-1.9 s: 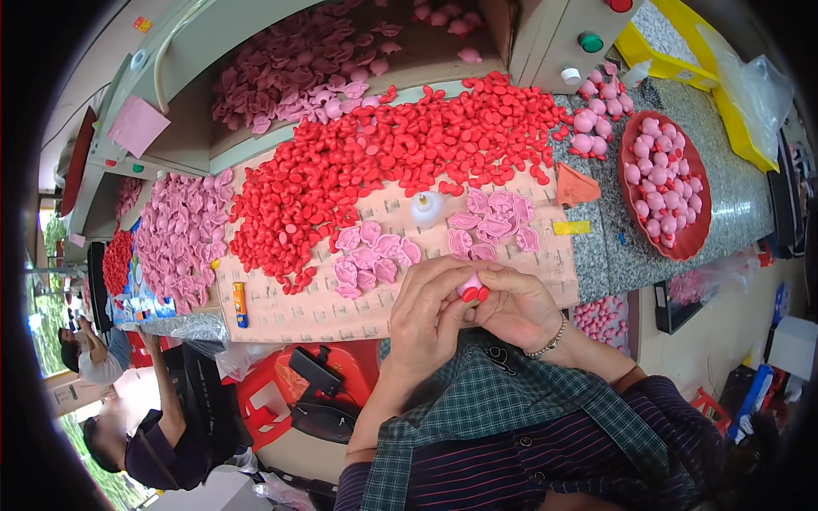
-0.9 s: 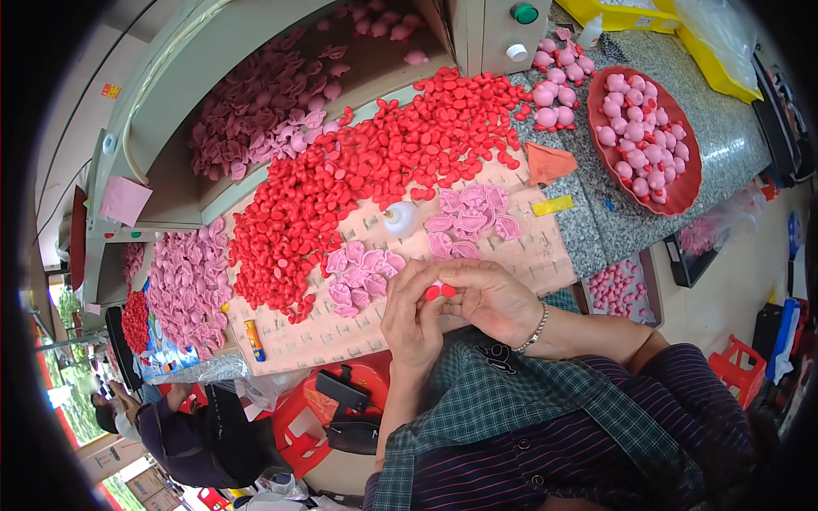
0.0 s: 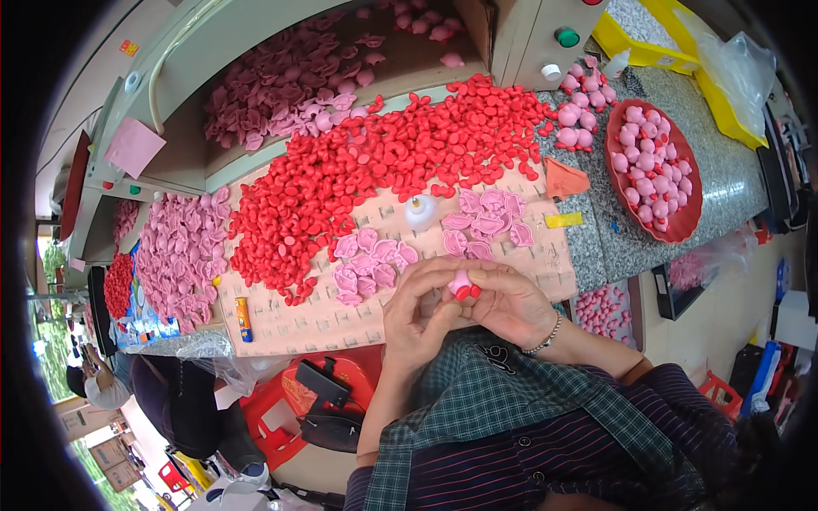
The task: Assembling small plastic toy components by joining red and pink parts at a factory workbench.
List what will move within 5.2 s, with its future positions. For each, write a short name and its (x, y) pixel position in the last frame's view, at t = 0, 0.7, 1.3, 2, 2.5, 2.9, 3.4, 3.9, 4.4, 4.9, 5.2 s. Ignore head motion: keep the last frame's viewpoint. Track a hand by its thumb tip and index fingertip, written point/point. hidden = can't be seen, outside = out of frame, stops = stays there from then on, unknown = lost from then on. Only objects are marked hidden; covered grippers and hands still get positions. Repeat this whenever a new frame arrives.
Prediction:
pink round toy with red feet: (463, 286) (463, 294) (458, 292) (448, 295) (448, 296) (438, 295) (417, 299) (428, 297) (444, 293) stops
left hand: (459, 303)/(450, 273) (442, 295)/(446, 290) (438, 293)/(441, 290) (451, 299)/(440, 275) (449, 298)/(439, 276) (440, 300)/(427, 280) (420, 318)/(402, 284) (432, 312)/(417, 283) (452, 301)/(437, 284) (453, 300)/(442, 284) (455, 301)/(444, 285)
right hand: (476, 271)/(452, 262) (472, 276)/(461, 280) (469, 276)/(457, 276) (456, 272)/(455, 279) (454, 277)/(457, 282) (455, 280)/(447, 278) (440, 306)/(432, 290) (448, 308)/(443, 293) (461, 298)/(453, 282) stops

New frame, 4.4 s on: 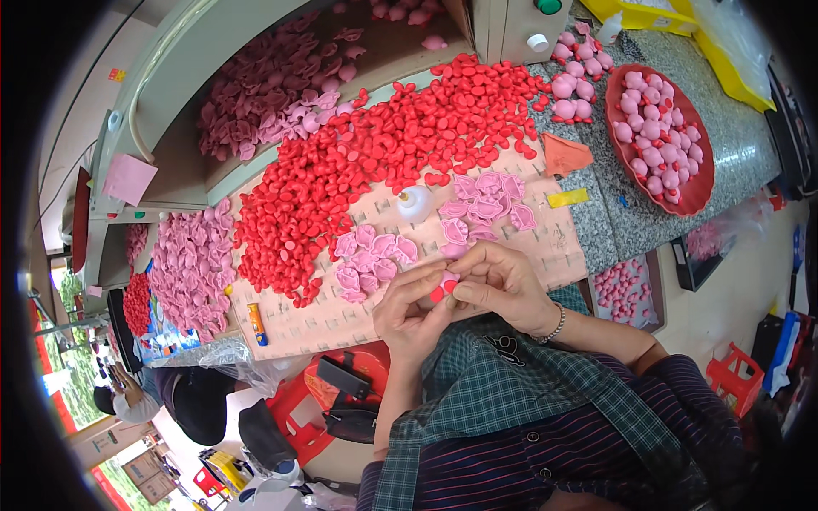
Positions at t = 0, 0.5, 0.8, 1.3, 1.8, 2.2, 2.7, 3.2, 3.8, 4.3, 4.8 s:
pink round toy with red feet: (446, 285) (448, 286) (449, 286) (445, 279) (444, 271) (443, 274) (448, 278) (464, 272) (655, 94) hidden hidden
pink plastic half shell: (452, 250) (452, 250) (452, 250) (452, 250) (452, 250) (452, 250) (452, 250) (452, 250) (452, 250) (453, 262) (472, 272)
left hand: (456, 292)/(439, 276) (457, 290)/(444, 276) (459, 291)/(446, 276) (458, 290)/(433, 266) (437, 284)/(429, 265) (424, 280)/(422, 271) (431, 283)/(422, 268) (428, 278)/(422, 261) (440, 274)/(425, 260) (460, 270)/(432, 253) (462, 279)/(452, 264)
right hand: (463, 289)/(454, 273) (464, 285)/(457, 275) (464, 283)/(459, 275) (465, 277)/(458, 265) (466, 271)/(456, 261) (465, 279)/(445, 256) (469, 287)/(454, 258) (476, 288)/(468, 245) (661, 120)/(672, 94) (501, 269)/(489, 246) (479, 277)/(465, 261)

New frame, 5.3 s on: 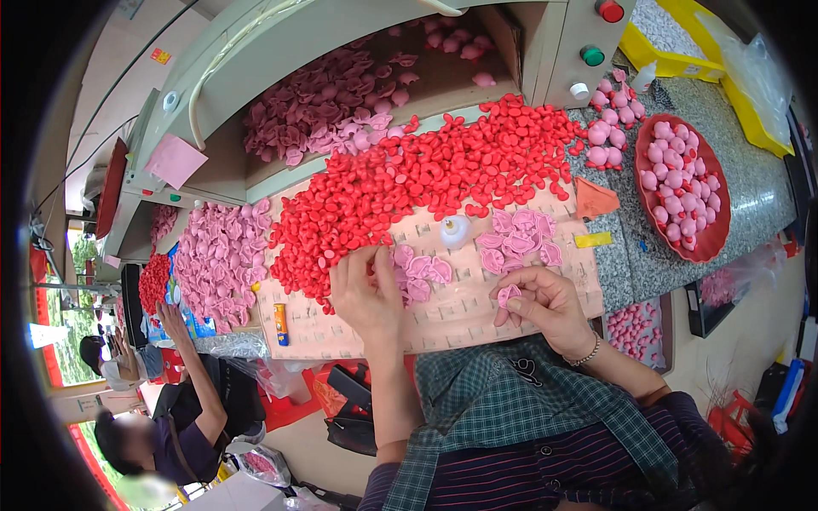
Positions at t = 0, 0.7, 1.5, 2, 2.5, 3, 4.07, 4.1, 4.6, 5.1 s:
pink plastic half shell: (509, 296) (504, 297) (511, 299) (502, 302) (510, 295) (506, 305) (506, 303) (506, 301) (492, 334) (506, 304)
red plastic feet piece: hidden (408, 236) (467, 306) (462, 302) (480, 304) (482, 305) (483, 306) stops
left hand: (379, 254)/(374, 255) (407, 247)/(400, 246) (460, 310)/(459, 299) (466, 305)/(461, 287) (478, 307)/(479, 280) (479, 305)/(485, 284) (486, 310)/(488, 297) (486, 309)/(488, 297) (472, 325)/(475, 313) (488, 320)/(474, 292)
right hand: (513, 303)/(505, 286) (510, 304)/(502, 288) (513, 302)/(508, 282) (495, 304)/(490, 288) (506, 304)/(498, 284) (501, 313)/(495, 294) (504, 314)/(500, 285) (504, 313)/(500, 283) (496, 348)/(477, 330) (508, 310)/(496, 293)

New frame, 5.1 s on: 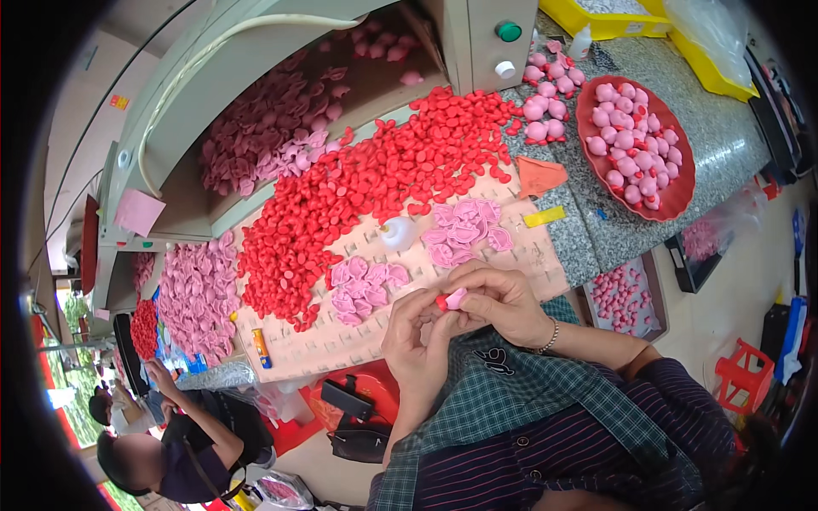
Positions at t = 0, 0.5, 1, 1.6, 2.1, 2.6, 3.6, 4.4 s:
pink plastic half shell: (456, 298) (457, 292) (450, 288) (449, 286) (446, 298) (451, 304) (443, 312) (434, 312)
left hand: (446, 315)/(426, 290) (447, 312)/(436, 288) (441, 307)/(426, 288) (445, 312)/(434, 295) (448, 314)/(430, 292) (439, 308)/(433, 289) (434, 315)/(422, 295) (420, 316)/(413, 296)
right hand: (462, 302)/(447, 288) (460, 303)/(446, 292) (454, 295)/(441, 287) (452, 301)/(443, 291) (450, 304)/(443, 289) (456, 311)/(445, 291) (454, 333)/(443, 303) (453, 335)/(424, 300)

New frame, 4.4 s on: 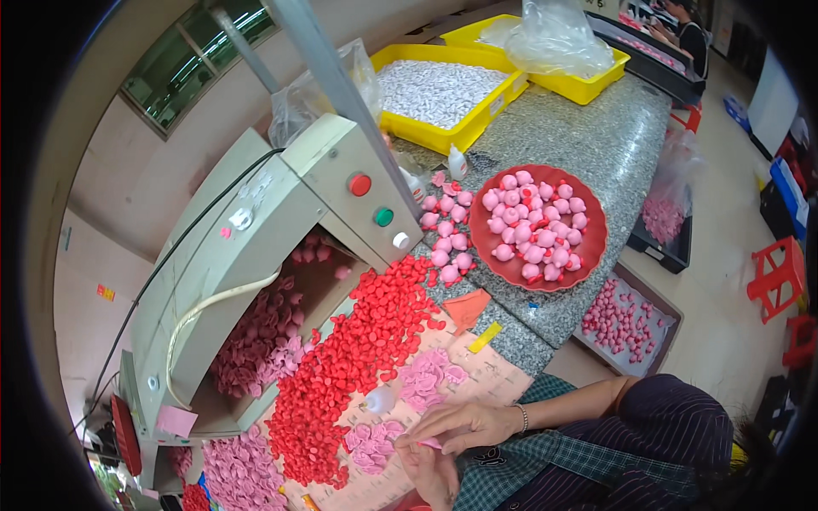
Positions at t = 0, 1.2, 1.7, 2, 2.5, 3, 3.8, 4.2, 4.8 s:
pink plastic half shell: (429, 442) (424, 442) (422, 441) (425, 442) (439, 423) (444, 394) (436, 391) (434, 395) (430, 400)
red plastic feet piece: hidden hidden hidden hidden (434, 430) (449, 403) (444, 399) (440, 405) (438, 409)
white glue bottle with yellow tip: (380, 400) (380, 400) (380, 400) (380, 400) (380, 400) (380, 400) (409, 437) (395, 443) (398, 459)
left hand: (423, 448)/(413, 435) (408, 442)/(414, 428) (408, 444)/(412, 427) (415, 446)/(414, 431) (431, 435)/(421, 425) (390, 410)/(357, 411) (416, 442)/(391, 424) (393, 449)/(390, 427) (403, 453)/(382, 452)
right hand: (448, 453)/(413, 438) (447, 462)/(422, 445) (441, 457)/(415, 440) (442, 457)/(414, 442) (449, 427)/(428, 416) (462, 381)/(434, 381) (450, 382)/(421, 382) (449, 389)/(419, 385) (443, 391)/(415, 392)

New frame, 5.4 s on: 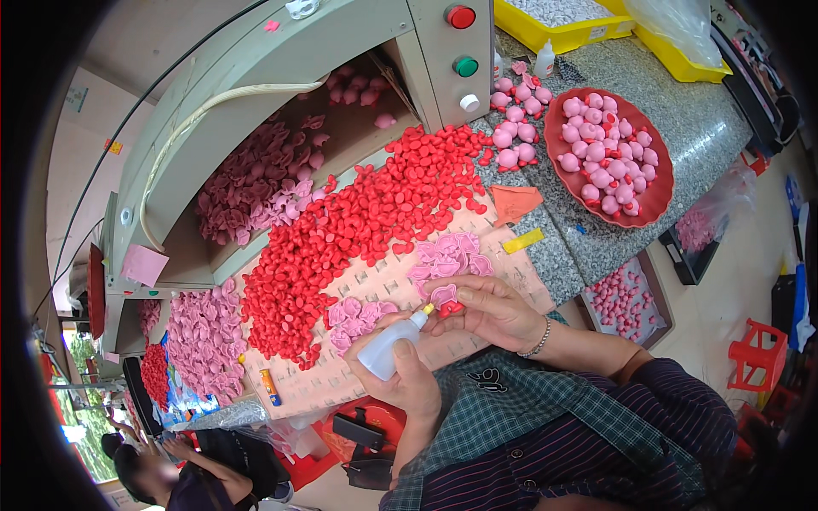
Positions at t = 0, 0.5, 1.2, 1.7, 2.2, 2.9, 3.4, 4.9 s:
left hand: (399, 339)/(377, 333) (401, 338)/(380, 333) (404, 336)/(382, 332) (404, 338)/(382, 335) (402, 339)/(379, 335) (403, 337)/(379, 336) (403, 344)/(379, 343) (415, 342)/(386, 345)

